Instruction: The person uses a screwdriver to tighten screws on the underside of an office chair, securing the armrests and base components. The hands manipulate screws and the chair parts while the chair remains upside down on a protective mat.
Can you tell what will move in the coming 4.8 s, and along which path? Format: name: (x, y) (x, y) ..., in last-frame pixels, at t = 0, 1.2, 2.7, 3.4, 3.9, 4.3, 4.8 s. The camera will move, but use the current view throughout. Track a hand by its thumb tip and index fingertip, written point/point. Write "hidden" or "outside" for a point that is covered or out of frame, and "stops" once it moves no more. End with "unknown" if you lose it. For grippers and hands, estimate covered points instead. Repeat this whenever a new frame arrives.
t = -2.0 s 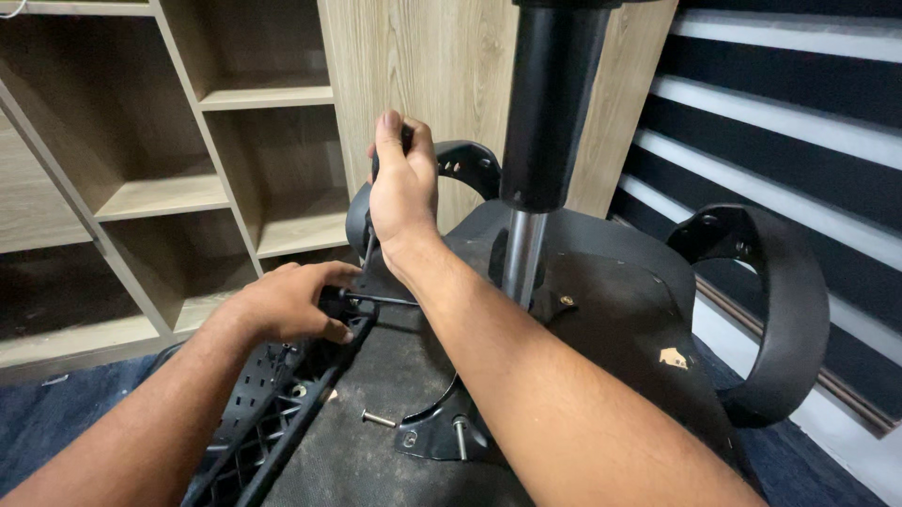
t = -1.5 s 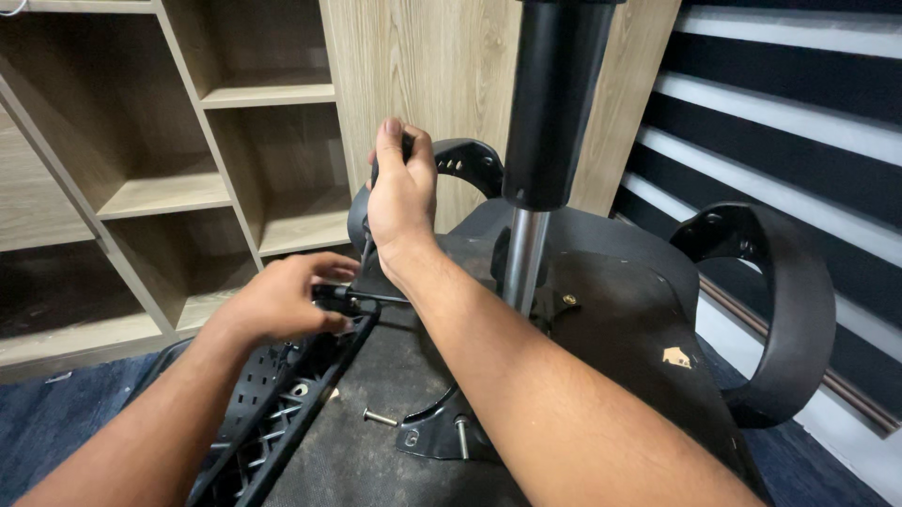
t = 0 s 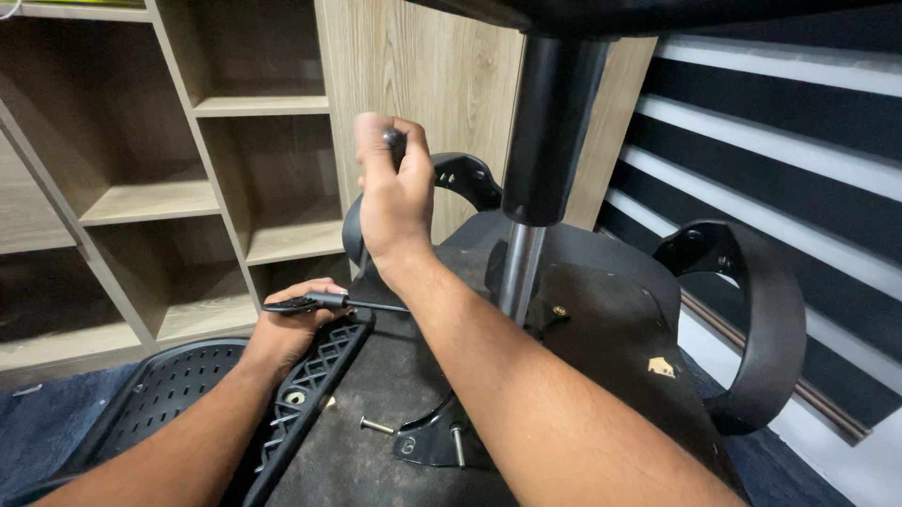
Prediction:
black-handled screwdriver: (389, 176) (341, 273) (383, 320) (405, 358) (397, 377) (401, 405) (564, 435)
black perforated plastic backrest with ribbed mounting arm: (211, 380) (202, 386) (200, 451) (173, 406) (170, 447) stops
silver screw: (376, 425) (376, 425) (376, 425) (376, 425) (405, 431) (429, 436) (461, 443)
left hand: (340, 311)/(339, 291) (335, 305)/(317, 275) (280, 364)/(272, 330) (270, 409)/(282, 393) (316, 344)/(325, 324) (333, 370)/(340, 326) (473, 468)/(467, 427)
right hand: (366, 120)/(365, 127) (337, 293)/(325, 277) (343, 340)/(326, 327) (365, 400)/(342, 391) (365, 442)/(349, 418) (334, 471)/(326, 445) (493, 460)/(487, 433)

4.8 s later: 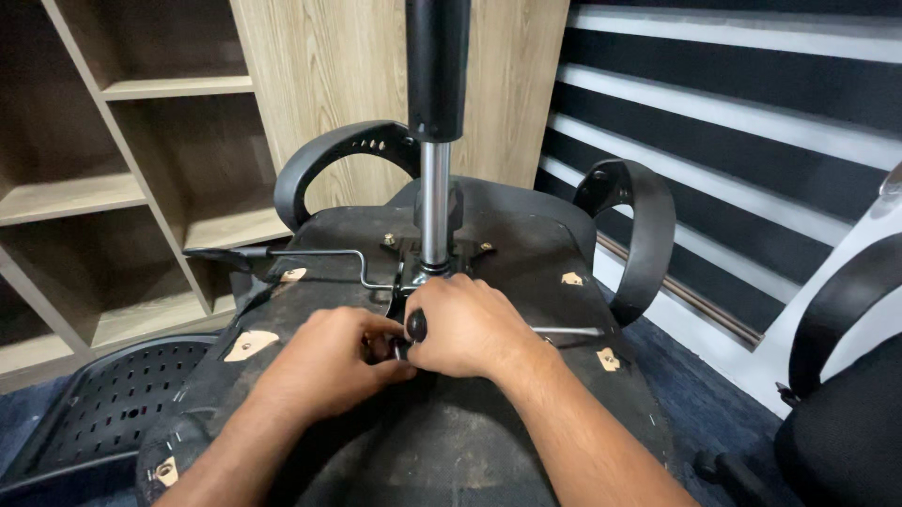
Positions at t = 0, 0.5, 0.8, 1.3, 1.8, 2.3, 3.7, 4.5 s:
black-handled screwdriver: (479, 328) (484, 343) (483, 343) (493, 344) (496, 341) (504, 303) (562, 325) (560, 318)
silver screw: (396, 351) (401, 354) (399, 354) (414, 345) (418, 340) (403, 330) hidden hidden
left hand: (407, 368)/(402, 340) (403, 361)/(399, 348) (404, 367)/(397, 349) (402, 346)/(407, 325) (412, 344)/(422, 329) (402, 341)/(403, 325) (432, 322)/(450, 316) (479, 356)/(480, 334)
right hand: (421, 355)/(416, 337) (427, 362)/(407, 347) (422, 364)/(413, 352) (420, 355)/(430, 344) (433, 351)/(437, 338) (454, 297)/(448, 281) (503, 342)/(490, 325) (520, 352)/(511, 335)

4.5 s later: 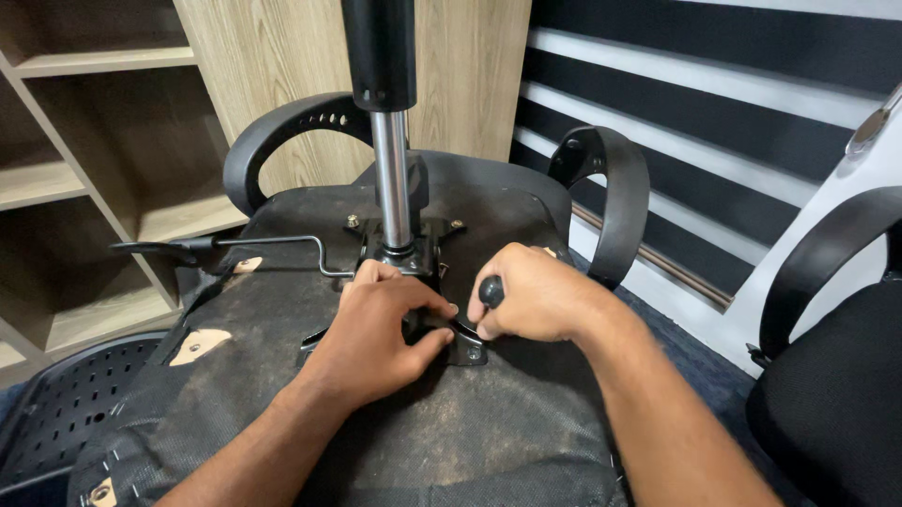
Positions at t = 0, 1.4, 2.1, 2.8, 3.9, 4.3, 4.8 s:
black-handled screwdriver: (528, 297) (518, 302) (518, 290) (514, 277) (543, 316) (548, 325) (551, 333)
left hand: (443, 342)/(444, 319) (461, 365)/(454, 335) (460, 371)/(466, 357) (460, 372)/(465, 350) (461, 360)/(461, 346) (462, 364)/(460, 347) (472, 375)/(465, 342)
right hand: (487, 336)/(478, 318) (462, 341)/(472, 328) (459, 309)/(454, 286) (460, 286)/(451, 258) (486, 347)/(485, 331) (483, 347)/(488, 335) (482, 360)/(477, 340)

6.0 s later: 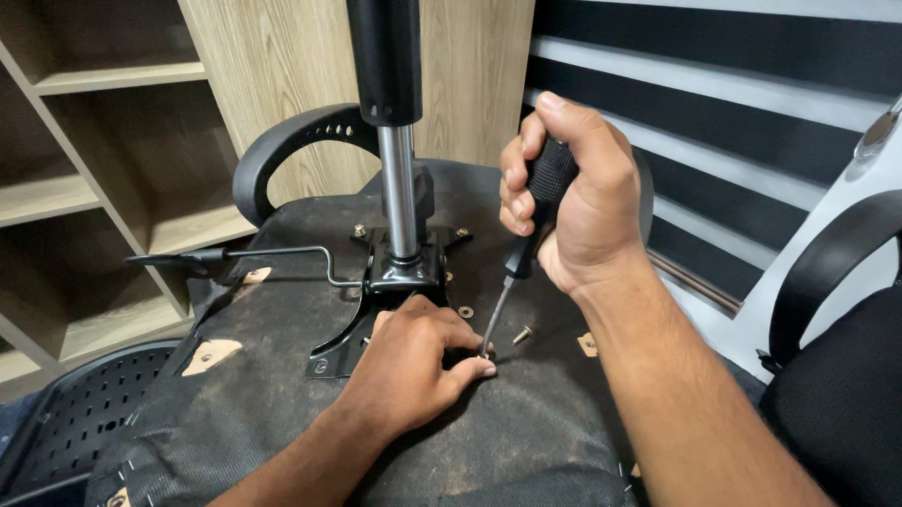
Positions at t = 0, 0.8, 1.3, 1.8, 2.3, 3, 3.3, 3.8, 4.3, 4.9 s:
black-handled screwdriver: (537, 211) (521, 216) (524, 218) (512, 231) (515, 220) (521, 223) (509, 220) (500, 219) (491, 225) (507, 227)
left hand: (491, 373)/(480, 351) (513, 353)/(509, 315) (504, 348)/(499, 333) (501, 353)/(498, 331) (496, 355)/(495, 328) (495, 364)/(496, 338) (493, 365)/(492, 341) (493, 366)/(481, 345) (488, 369)/(479, 346) (489, 367)/(485, 335)
right hand: (554, 98)/(535, 148) (554, 96)/(518, 145) (563, 115)/(519, 132) (534, 141)/(506, 111) (521, 152)/(515, 103) (496, 165)/(517, 109) (514, 179)/(514, 112) (499, 199)/(504, 110) (488, 213)/(486, 124) (482, 189)/(492, 115)

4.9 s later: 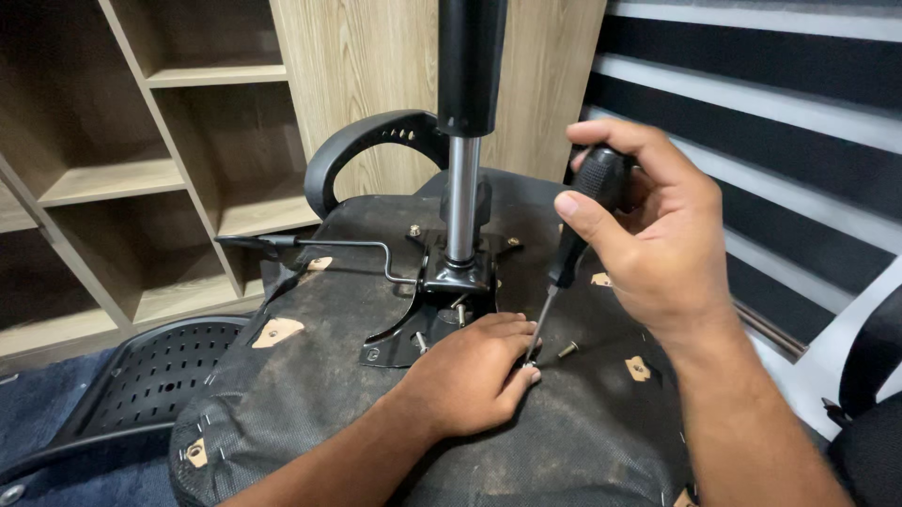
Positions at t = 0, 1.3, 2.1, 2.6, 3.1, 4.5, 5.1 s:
black-handled screwdriver: (574, 239) (580, 241) (583, 241) (583, 240) (587, 241) (582, 243) (593, 249)
left hand: (535, 377)/(533, 345) (538, 373)/(532, 366) (544, 371)/(529, 369) (537, 369)/(530, 361) (538, 371)/(534, 355) (543, 376)/(541, 358) (539, 374)/(543, 353)
right hand: (553, 200)/(571, 129) (560, 213)/(579, 137) (594, 196)/(594, 131) (595, 206)/(594, 141) (602, 201)/(598, 139) (573, 203)/(589, 137) (571, 190)/(601, 135)

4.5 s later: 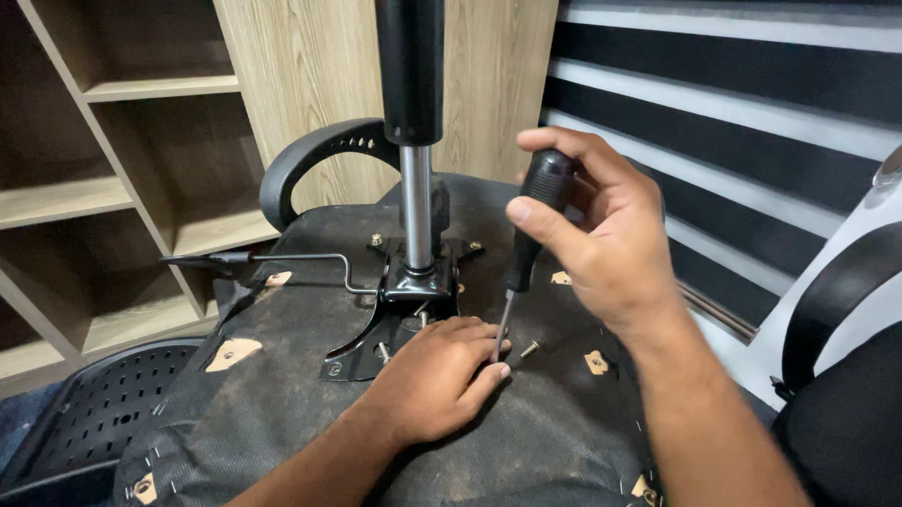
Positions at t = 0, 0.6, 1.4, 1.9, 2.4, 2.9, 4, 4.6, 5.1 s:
black-handled screwdriver: (527, 242) (537, 248) (537, 248) (544, 249) (546, 249) (544, 249) (539, 251) stops
left hand: (503, 374)/(501, 356) (500, 372)/(503, 352) (510, 367)/(500, 325) stops
right hand: (515, 205)/(527, 141) (513, 192)/(538, 139) (537, 194)/(540, 145) (550, 191)/(555, 145) (546, 200)/(563, 143) (530, 204)/(557, 146) (516, 226)/(536, 152) (532, 209)/(541, 154) (531, 204)/(547, 151)

